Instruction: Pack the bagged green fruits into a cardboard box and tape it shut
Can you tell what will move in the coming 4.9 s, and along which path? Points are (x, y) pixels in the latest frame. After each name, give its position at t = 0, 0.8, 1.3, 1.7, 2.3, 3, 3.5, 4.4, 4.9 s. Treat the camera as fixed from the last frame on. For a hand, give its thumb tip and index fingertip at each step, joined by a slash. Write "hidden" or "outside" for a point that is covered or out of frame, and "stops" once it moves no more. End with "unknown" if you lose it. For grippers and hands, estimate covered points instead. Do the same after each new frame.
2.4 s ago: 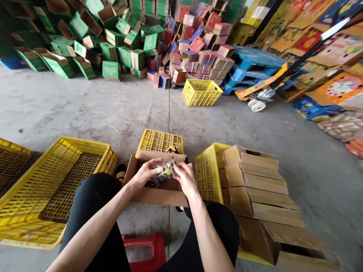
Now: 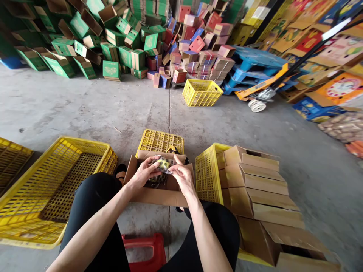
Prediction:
green fruit in dotted clear bag: (164, 165) (165, 168) (156, 165) (154, 165) (159, 175) hidden hidden hidden hidden
green fruit in dotted clear bag: hidden hidden hidden hidden (177, 168) (166, 168) stops
left hand: (159, 162)/(159, 158) (163, 169)/(161, 157) (153, 156)/(151, 162) (149, 154)/(149, 160) (158, 165)/(156, 169) (162, 166)/(162, 162) (157, 160)/(157, 164) (161, 166)/(161, 161) (164, 173)/(161, 156)
right hand: (170, 169)/(170, 171) (173, 165)/(172, 165) (168, 177)/(163, 173) (169, 181)/(164, 176) (187, 168)/(181, 167) (174, 168)/(174, 160) (174, 166)/(172, 165) (179, 163)/(176, 159) (176, 166)/(173, 163)

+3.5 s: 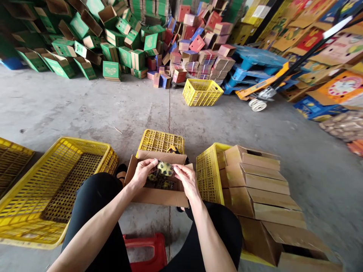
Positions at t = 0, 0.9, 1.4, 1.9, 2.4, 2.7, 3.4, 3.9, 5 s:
green fruit in dotted clear bag: (165, 168) (167, 168) (167, 170) (173, 172) (174, 179) (174, 180) hidden hidden hidden
green fruit in dotted clear bag: hidden hidden hidden hidden hidden (152, 176) (163, 167) (165, 169) hidden
left hand: (158, 160)/(158, 163) (161, 166)/(161, 160) (164, 173)/(161, 156) (151, 169)/(157, 166) (146, 175)/(151, 170) (147, 178)/(149, 173) (157, 166)/(160, 162) (161, 164)/(160, 165) (146, 186)/(149, 179)

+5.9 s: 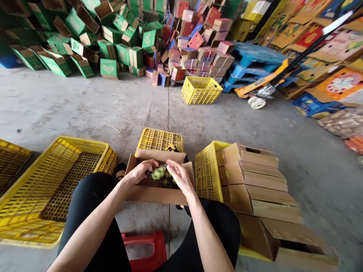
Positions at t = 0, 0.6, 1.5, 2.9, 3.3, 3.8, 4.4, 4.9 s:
green fruit in dotted clear bag: (158, 173) (165, 169) (167, 164) (162, 166) (151, 170) (147, 177) hidden hidden
green fruit in dotted clear bag: hidden hidden hidden hidden (165, 181) (165, 176) (165, 169) (165, 167)
left hand: (152, 170)/(157, 166) (162, 165)/(162, 163) (153, 155)/(158, 161) (156, 158)/(154, 163) (148, 161)/(149, 160) (156, 162)/(157, 161) (163, 168)/(163, 162) (158, 161)/(161, 162)
right hand: (167, 166)/(166, 161) (173, 163)/(171, 164) (176, 162)/(174, 160) (171, 163)/(172, 164) (166, 177)/(164, 179) (168, 169)/(168, 177) (173, 165)/(172, 163) (174, 163)/(174, 163)

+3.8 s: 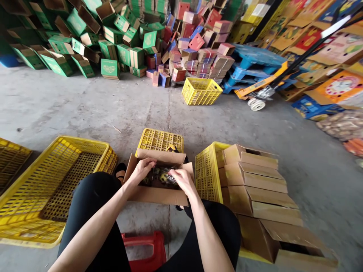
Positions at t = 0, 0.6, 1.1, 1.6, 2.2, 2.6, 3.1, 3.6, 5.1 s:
green fruit in dotted clear bag: (166, 177) (166, 170) (165, 167) (164, 165) (163, 165) (166, 168) (166, 171) (168, 170) (166, 179)
left hand: (157, 162)/(157, 161) (164, 168)/(164, 162) (159, 161)/(161, 162) (157, 157)/(159, 160) (158, 157)/(160, 160) (162, 168)/(160, 153) (160, 163)/(161, 163) (163, 166)/(163, 159) (146, 173)/(147, 172)
right hand: (169, 170)/(168, 177) (174, 165)/(173, 163) (175, 164)/(175, 164) (175, 163)/(175, 164) (172, 168)/(169, 167) (176, 162)/(176, 159) (175, 163)/(176, 164) (178, 162)/(177, 163) (172, 173)/(170, 167)

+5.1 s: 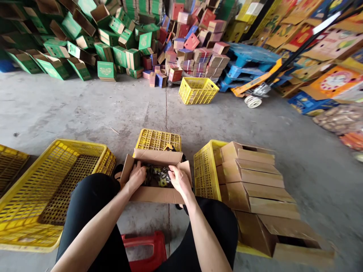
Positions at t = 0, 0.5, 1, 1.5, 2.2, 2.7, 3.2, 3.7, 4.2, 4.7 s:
green fruit in dotted clear bag: hidden (148, 176) (158, 175) (162, 170) (163, 162) (162, 166) (162, 167) (163, 165) (162, 164) (160, 164)
left hand: (144, 173)/(145, 172) (144, 173)/(146, 170) (157, 168)/(159, 167) (156, 160)/(154, 164) (156, 158)/(159, 159) (157, 163)/(157, 158) (156, 161)/(160, 160) (155, 159)/(159, 159) (158, 162)/(158, 159) (154, 158)/(156, 161)
right hand: (170, 172)/(167, 166) (169, 171)/(166, 167) (167, 168)/(163, 167) (171, 162)/(170, 164) (168, 165)/(166, 161) (171, 165)/(167, 160) (172, 160)/(168, 159) (175, 158)/(171, 158) (169, 162)/(168, 159) (166, 167)/(164, 162)

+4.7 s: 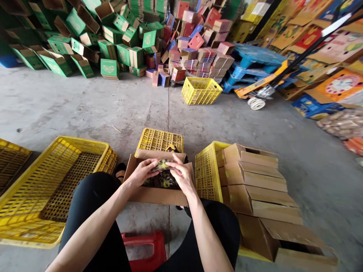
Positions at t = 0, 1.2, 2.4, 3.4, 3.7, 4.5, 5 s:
green fruit in dotted clear bag: (162, 165) (166, 179) hidden hidden hidden hidden hidden
green fruit in dotted clear bag: hidden hidden (164, 176) (166, 163) (166, 162) (165, 168) (162, 165)
left hand: (157, 159)/(158, 161) (150, 158)/(148, 163) (156, 170)/(157, 170) (163, 166)/(162, 155) (163, 164)/(162, 157) (159, 159)/(154, 168) (159, 159)/(159, 162)
right hand: (169, 168)/(167, 163) (173, 163)/(171, 162) (173, 166)/(170, 165) (170, 166)/(171, 158) (171, 164)/(171, 158) (175, 163)/(173, 165) (170, 167)/(175, 154)

